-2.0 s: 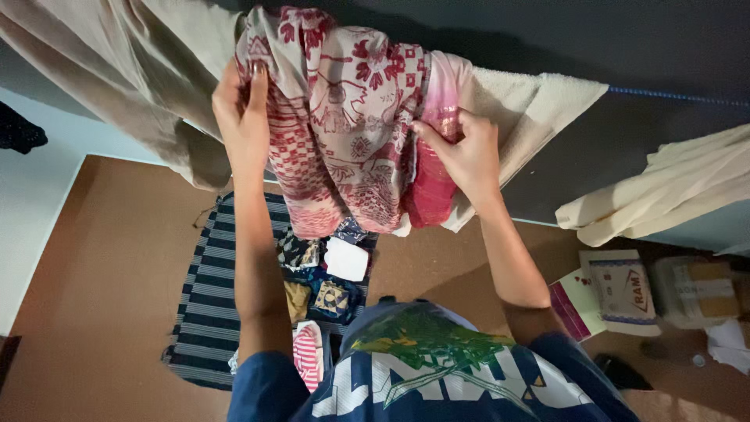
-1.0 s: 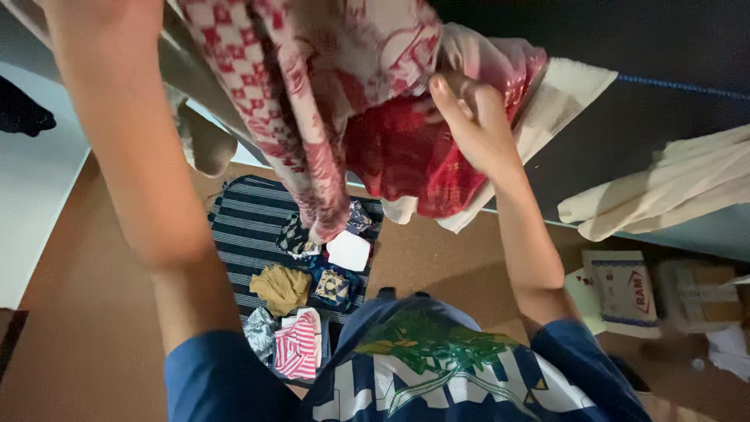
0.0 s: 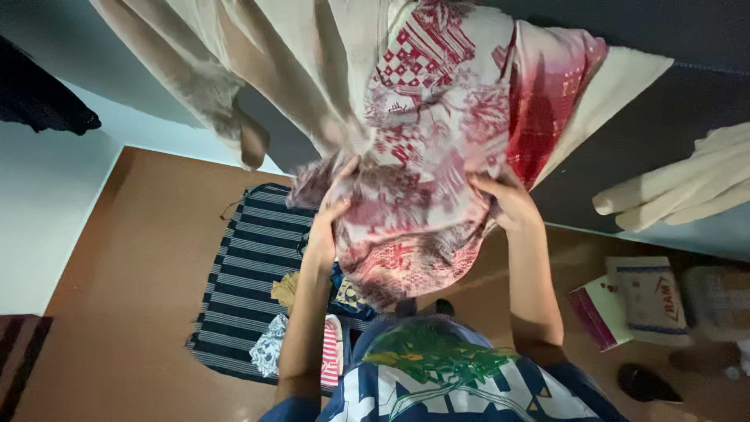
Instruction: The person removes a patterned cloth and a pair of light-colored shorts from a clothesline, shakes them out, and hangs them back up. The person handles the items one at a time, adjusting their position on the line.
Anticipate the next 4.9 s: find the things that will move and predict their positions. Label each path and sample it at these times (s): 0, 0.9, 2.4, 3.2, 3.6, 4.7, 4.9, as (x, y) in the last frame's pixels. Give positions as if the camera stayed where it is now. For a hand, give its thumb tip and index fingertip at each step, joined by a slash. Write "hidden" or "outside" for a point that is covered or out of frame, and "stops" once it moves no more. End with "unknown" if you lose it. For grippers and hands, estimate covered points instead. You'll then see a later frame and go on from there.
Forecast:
red and white patterned top: (416, 170) (449, 260) (500, 301) (474, 316) (480, 290) (505, 324) (513, 345)
left hand: (344, 207)/(346, 175) (383, 287)/(394, 263) (489, 268)/(510, 237) (456, 278)/(485, 271) (486, 334)/(519, 319) (504, 381)/(523, 377) (507, 340)/(511, 332)
right hand: (477, 183)/(477, 160) (525, 266)/(525, 233) (592, 305)/(583, 311) (543, 332)/(540, 326) (505, 300)/(499, 285) (512, 225)/(494, 202) (502, 235)/(490, 222)

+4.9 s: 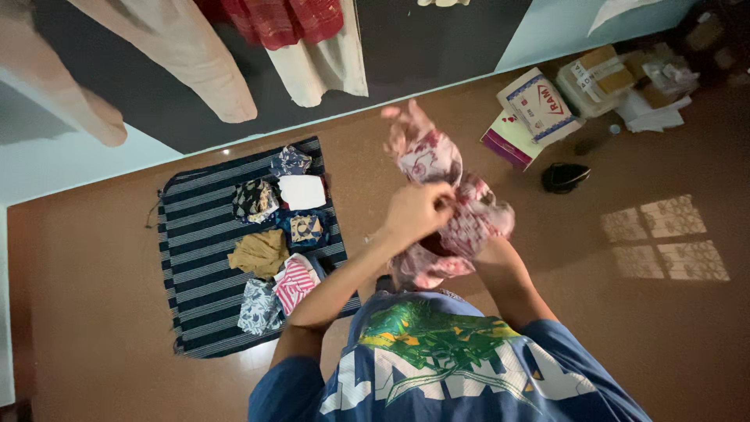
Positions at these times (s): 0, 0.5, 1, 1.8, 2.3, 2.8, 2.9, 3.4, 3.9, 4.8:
red and white patterned top: (459, 211) (391, 192) (377, 200) (407, 217) (433, 204) (435, 233) (438, 215) (403, 180) (388, 168) (451, 234)
left hand: (453, 207)/(454, 199) (319, 109)/(322, 113) (416, 176)/(421, 172) (407, 156)/(398, 155) (515, 259)/(521, 242) (476, 220)/(475, 217) (449, 181)/(446, 182) (348, 111)/(357, 112) (360, 106)/(363, 114) (550, 319)/(556, 311)
right hand: (415, 119)/(400, 112) (469, 197)/(465, 187) (437, 187)/(443, 154) (429, 184)/(429, 179) (487, 226)/(479, 224) (442, 199)/(438, 195) (438, 197)/(433, 192) (526, 203)/(517, 198) (548, 166)/(538, 158) (439, 198)/(430, 188)

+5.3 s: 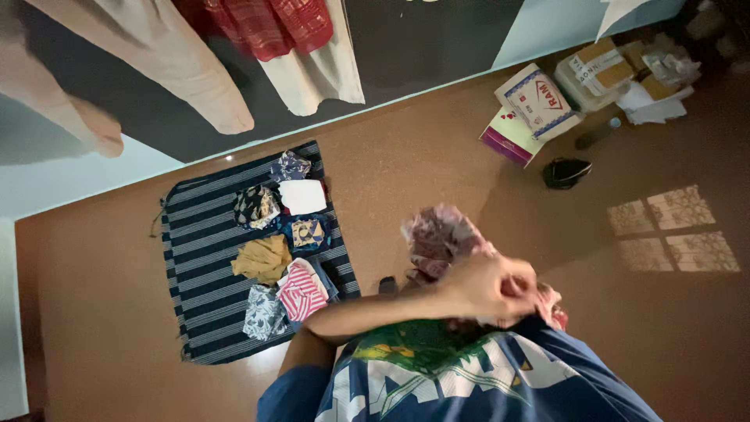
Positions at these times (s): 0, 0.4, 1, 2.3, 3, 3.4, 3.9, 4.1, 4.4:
red and white patterned top: (445, 243) (451, 240) (418, 199) (552, 147) (414, 177) (387, 175) (424, 217) (452, 232) (457, 221)
left hand: (527, 309)/(522, 301) (469, 204)/(464, 204) (312, 121)/(316, 125) (402, 174)/(382, 154) (384, 148)/(395, 144) (363, 143)/(371, 160) (390, 188)/(373, 178) (451, 215)/(440, 184) (452, 196)/(450, 171)
right hand: (447, 252)/(436, 241) (460, 211)/(452, 199) (543, 221)/(528, 197) (673, 184)/(641, 132) (465, 197)/(480, 168) (420, 227)/(424, 214) (456, 206)/(464, 200) (464, 202)/(470, 193) (475, 193)/(475, 187)

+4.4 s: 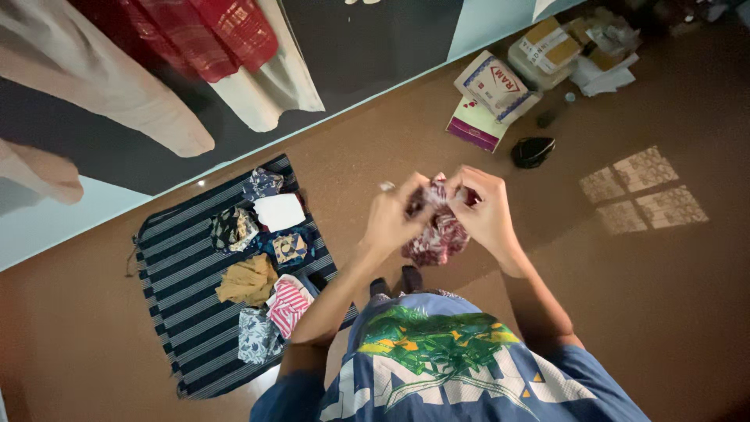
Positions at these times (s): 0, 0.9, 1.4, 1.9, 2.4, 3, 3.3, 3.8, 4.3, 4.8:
red and white patterned top: (436, 229) (393, 204) (398, 217) (387, 210) (403, 202) (389, 206) (383, 207) (377, 209) (403, 210) (412, 199)
left hand: (429, 204)/(424, 180) (326, 189)/(349, 167) (330, 176)/(331, 173) (321, 178)/(312, 178) (327, 180)/(330, 169) (315, 174)/(320, 171) (329, 184)/(333, 173) (295, 179)/(288, 172) (328, 184)/(321, 172) (315, 158)/(314, 156)
right hand: (451, 199)/(450, 194) (461, 181)/(452, 170) (453, 181)/(455, 164) (454, 218)/(448, 185) (475, 182)/(471, 166) (451, 175)/(455, 165) (467, 152)/(469, 148) (454, 191)/(454, 175) (475, 166)/(474, 150) (491, 148)/(496, 146)

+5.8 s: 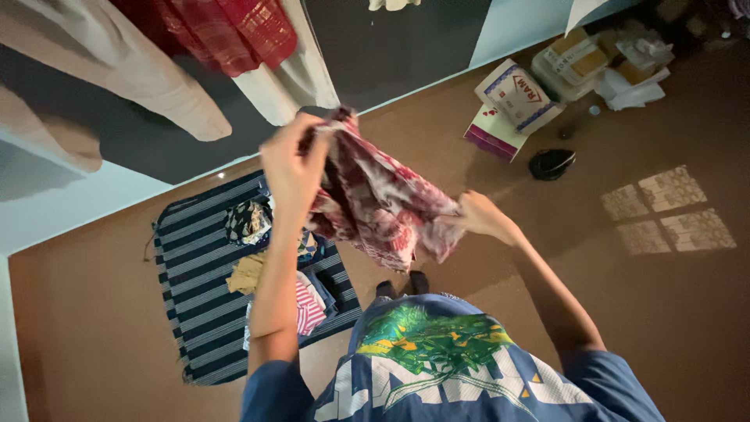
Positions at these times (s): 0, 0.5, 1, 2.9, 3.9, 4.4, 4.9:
red and white patterned top: (381, 197) (395, 166) (376, 213) (362, 186) (374, 206) (390, 205) (389, 209)
left hand: (327, 130)/(323, 128) (361, 136)/(360, 134) (293, 177)/(279, 174) (322, 149)/(335, 150) (361, 150)/(368, 157) (372, 172)/(362, 138) (300, 174)/(301, 159)
right hand: (446, 219)/(471, 215) (400, 198)/(397, 186) (417, 168)/(409, 166) (413, 206)/(415, 193) (442, 195)/(436, 164) (440, 162)/(435, 160) (487, 148)/(482, 139)

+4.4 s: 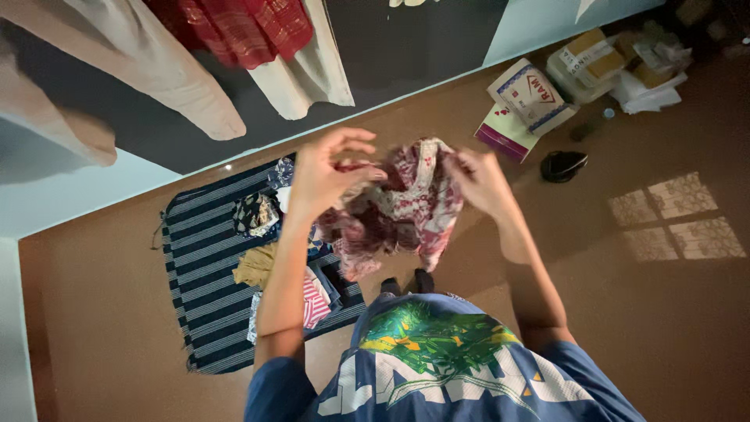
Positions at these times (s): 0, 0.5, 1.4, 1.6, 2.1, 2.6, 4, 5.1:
red and white patterned top: (398, 205) (398, 209) (424, 201) (407, 176) (410, 202) (411, 208) (464, 176) (476, 179)
left hand: (382, 173)/(373, 138) (310, 172)/(311, 158) (340, 153)/(328, 149) (371, 132)/(355, 145) (416, 158)/(414, 145) (413, 180)/(420, 163) (317, 191)/(314, 187) (453, 224)/(456, 230)
right hand: (449, 164)/(444, 161) (498, 150)/(493, 141) (523, 143)/(521, 135) (470, 135)/(466, 131) (421, 164)/(413, 150) (443, 183)/(440, 163) (570, 136)/(590, 139) (524, 76)/(523, 70)

